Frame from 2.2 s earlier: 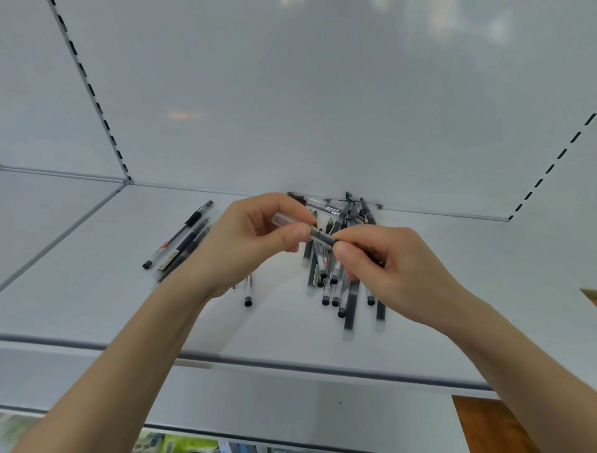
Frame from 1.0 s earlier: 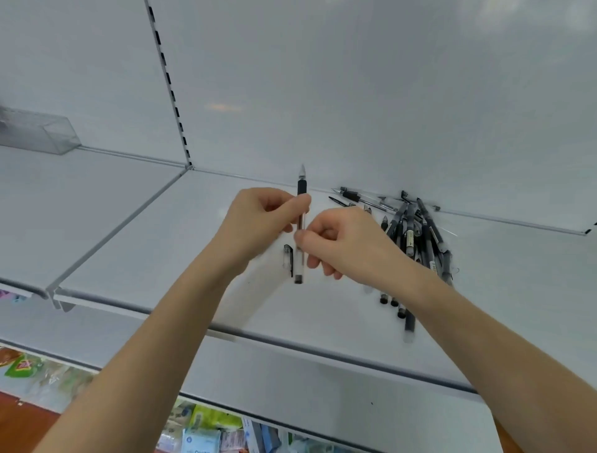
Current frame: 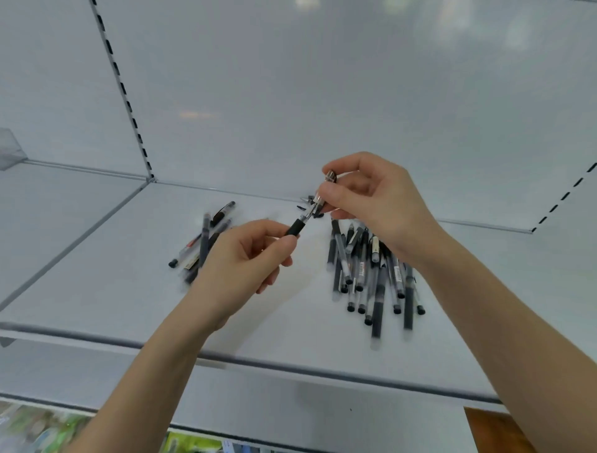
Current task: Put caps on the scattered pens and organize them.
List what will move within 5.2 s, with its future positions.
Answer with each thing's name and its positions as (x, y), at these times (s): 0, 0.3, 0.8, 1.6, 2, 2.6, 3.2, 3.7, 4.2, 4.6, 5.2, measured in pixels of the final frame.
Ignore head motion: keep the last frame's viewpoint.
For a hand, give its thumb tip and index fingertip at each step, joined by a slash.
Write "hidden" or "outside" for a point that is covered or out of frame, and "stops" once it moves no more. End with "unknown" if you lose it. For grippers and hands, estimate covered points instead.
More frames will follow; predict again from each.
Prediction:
clear pen with black grip: (285, 243) (299, 241) hidden hidden hidden hidden hidden hidden hidden (218, 261) (218, 261)
clear pen cap with black clip: (323, 191) (326, 209) hidden hidden hidden hidden hidden hidden hidden hidden hidden
clear pen with black grip: hidden hidden hidden (297, 237) (253, 235) (261, 223) (306, 239) (270, 240) (235, 238) (225, 241) (225, 241)
clear pen cap with black clip: (309, 210) (309, 210) (309, 210) (309, 210) (307, 204) (334, 172) (365, 213) (315, 217) (273, 221) hidden hidden
gray gel pen: hidden hidden hidden hidden (314, 232) (314, 232) (314, 232) (314, 232) (314, 232) (322, 226) (305, 216)
left hand: (290, 237)/(300, 239) (302, 237)/(314, 240) (257, 226)/(245, 239) (320, 231)/(300, 239) (268, 227)/(268, 234) (272, 219)/(279, 222) (327, 238)/(335, 241) (280, 236)/(284, 237) (276, 218)/(272, 213) (315, 231)/(302, 227) (290, 219)/(291, 225)
right hand: (318, 184)/(319, 171) (320, 207)/(323, 200) (370, 216)/(366, 214) (350, 199)/(344, 203) (314, 213)/(314, 212) (343, 178)/(336, 171) (372, 213)/(360, 209) (361, 210)/(353, 197) (361, 238)/(357, 235) (358, 195)/(354, 198) (345, 201)/(345, 204)

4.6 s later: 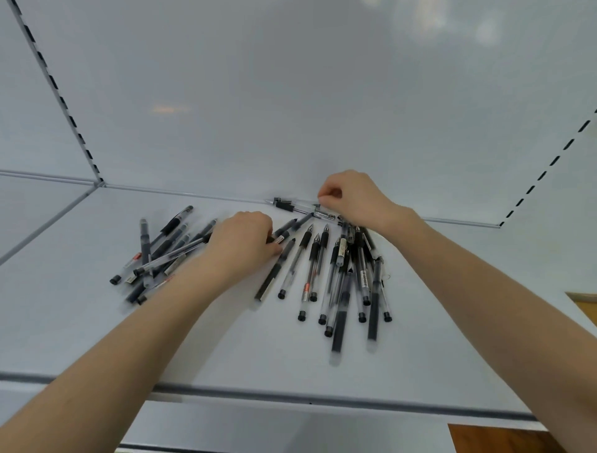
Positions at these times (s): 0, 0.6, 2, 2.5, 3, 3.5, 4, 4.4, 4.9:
gray gel pen: (277, 233) (250, 225) (295, 237) (371, 230) (449, 234) (407, 229) (223, 236) hidden hidden
frosted pen cap: hidden hidden (386, 210) (413, 205) (429, 213) (387, 211) (238, 218) hidden hidden
gray gel pen: (275, 270) (275, 270) (275, 270) (275, 270) (275, 270) (275, 270) (275, 270) (275, 270) (279, 258)
left hand: (279, 235)/(265, 231) (248, 224)/(249, 231) (301, 242)/(307, 242) (330, 238)/(346, 242) (369, 242)/(387, 249) (346, 232)/(365, 240) (201, 236)/(204, 231) (284, 241)/(270, 237) (295, 252)/(278, 247)
right hand: (324, 195)/(320, 198) (312, 201)/(313, 204) (385, 203)/(388, 183) (399, 205)/(395, 198) (412, 218)/(411, 213) (389, 201)/(378, 184) (365, 227)/(360, 232) (338, 194)/(333, 198) (327, 210)/(332, 212)

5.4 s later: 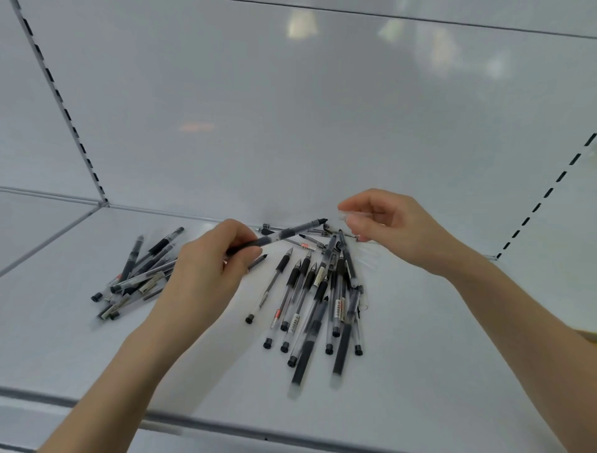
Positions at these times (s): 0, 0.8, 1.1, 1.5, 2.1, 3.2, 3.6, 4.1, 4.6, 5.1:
gray gel pen: (273, 237) (287, 242) (292, 243) (292, 246) (292, 253) hidden hidden (185, 267) stops
frosted pen cap: (354, 217) (354, 228) (367, 202) (346, 211) (338, 222) hidden hidden hidden hidden hidden
gray gel pen: (254, 264) hidden hidden hidden hidden (217, 266) (224, 276) (254, 269) (288, 257) (297, 254)
frosted pen cap: hidden hidden hidden hidden hidden hidden hidden (358, 232) (379, 224) (364, 211)
left hand: (256, 243)/(261, 249) (273, 250)/(286, 249) (274, 255)/(289, 257) (277, 257)/(291, 259) (290, 258)/(292, 265) (217, 261)/(206, 264) (220, 272)/(222, 270) (246, 261)/(247, 258) (273, 259)/(278, 260) (282, 264)/(291, 265)
right hand: (345, 217)/(334, 209) (353, 227)/(349, 231) (372, 184)/(361, 209) (351, 197)/(338, 215) (343, 212)/(342, 205) (298, 234)/(294, 238) (305, 222)/(301, 227) (353, 226)/(353, 229) (372, 226)/(374, 216) (365, 201)/(365, 201)

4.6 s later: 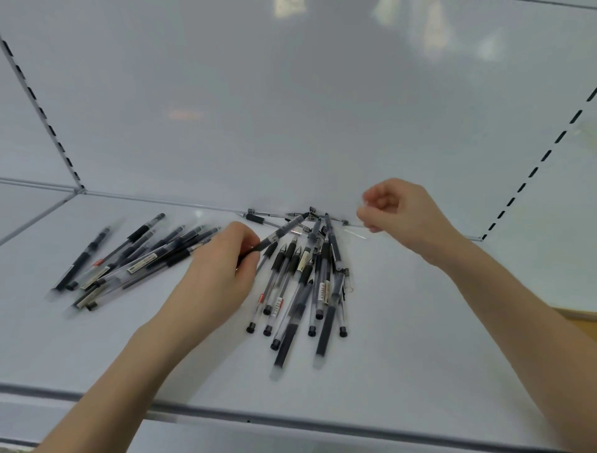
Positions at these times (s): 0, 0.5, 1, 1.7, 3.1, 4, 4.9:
gray gel pen: (270, 240) (275, 235) (267, 233) (280, 250) hidden hidden hidden
frosted pen cap: (364, 205) (347, 191) (346, 195) (344, 224) hidden hidden hidden
clear pen with black grip: (256, 271) (256, 271) (256, 271) (256, 271) (256, 271) (267, 260) (268, 243)
left hand: (255, 243)/(260, 243) (262, 246)/(271, 247) (256, 244)/(262, 246) (270, 261)/(285, 254) (260, 264)/(243, 254) (262, 255)/(260, 261) (259, 247)/(261, 245)
right hand: (357, 208)/(359, 198) (348, 181)/(348, 181) (341, 200)/(329, 185) (327, 233)/(322, 227) (309, 241)/(304, 244) (342, 218)/(342, 222) (340, 225)/(338, 224)

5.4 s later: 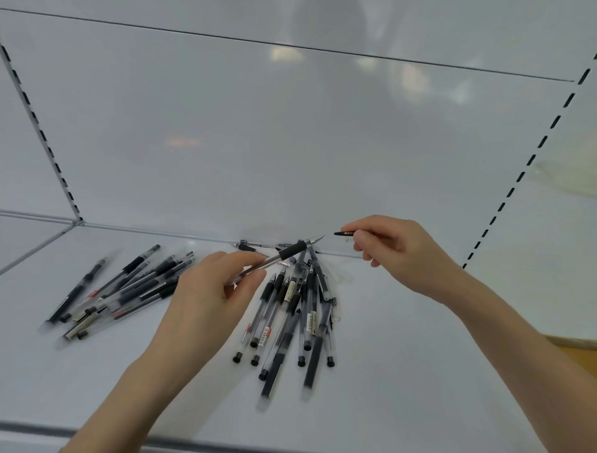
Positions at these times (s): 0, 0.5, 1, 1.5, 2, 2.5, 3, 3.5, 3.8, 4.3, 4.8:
clear pen with black grip: (264, 264) (271, 267) (272, 272) (192, 275) (202, 286) stops
clear pen cap with black clip: (349, 235) (334, 238) (313, 257) (230, 245) (223, 256) stops
clear pen with black grip: hidden hidden hidden (255, 317) (255, 317) (249, 328) (250, 328) (267, 281) (270, 282) (267, 278) (203, 291)
clear pen cap with black clip: hidden hidden hidden hidden hidden hidden (312, 255) (313, 231) (315, 233) (299, 247) (236, 263)
left hand: (263, 270)/(275, 265) (272, 275)/(284, 276) (270, 277)/(280, 246) (194, 272)/(191, 279) (271, 290)/(249, 289) (269, 301)/(244, 316) (269, 313)/(252, 318) (275, 275)/(268, 282) (281, 274)/(274, 282) (277, 275)/(272, 283) (192, 293)/(203, 281)
right hand: (353, 234)/(337, 233) (344, 230)/(335, 238) (320, 246)/(316, 258) (337, 251)/(330, 256) (329, 245)/(325, 249) (303, 242)/(305, 250) (320, 250)/(312, 250) (325, 213)/(324, 212) (325, 217)/(324, 215) (305, 233)/(305, 233) (343, 256)/(340, 261)

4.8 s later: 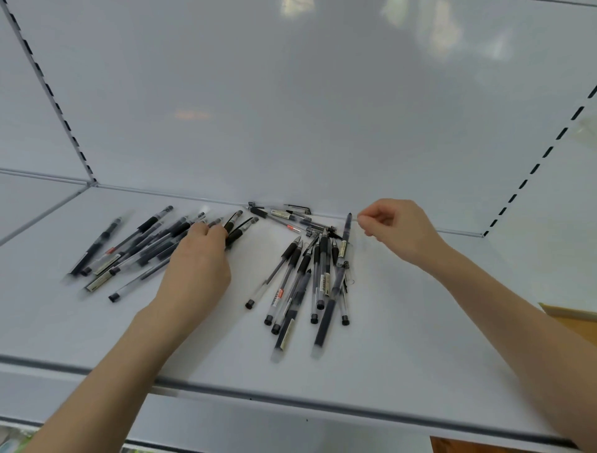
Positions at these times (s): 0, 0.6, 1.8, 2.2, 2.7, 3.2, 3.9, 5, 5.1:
clear pen with black grip: (216, 250) hidden hidden hidden hidden hidden (252, 269) stops
clear pen cap with black clip: (249, 223) hidden hidden hidden hidden hidden (268, 248) stops
gray gel pen: (344, 239) (344, 239) (353, 240) (365, 203) (337, 198) (318, 207) (253, 237) hidden hidden
frosted pen cap: hidden (357, 240) (405, 237) (415, 214) (387, 179) (360, 196) (283, 219) hidden hidden
clear pen with black grip: (273, 273) (276, 268) hidden hidden hidden hidden (269, 266) stops
left hand: (206, 252)/(216, 241) (285, 255)/(277, 253) (352, 227)/(331, 231) (344, 204)/(336, 210) (314, 218)/(318, 213) (306, 228)/(312, 223) (252, 239)/(255, 230) (273, 256)/(262, 256) (269, 255)/(260, 256)
right hand: (359, 219)/(356, 223) (349, 237)/(359, 230) (399, 232)/(399, 239) (410, 211)/(405, 208) (382, 179)/(372, 172) (355, 197)/(344, 190) (340, 218)/(332, 203) (301, 214)/(307, 215) (301, 215)/(307, 216)

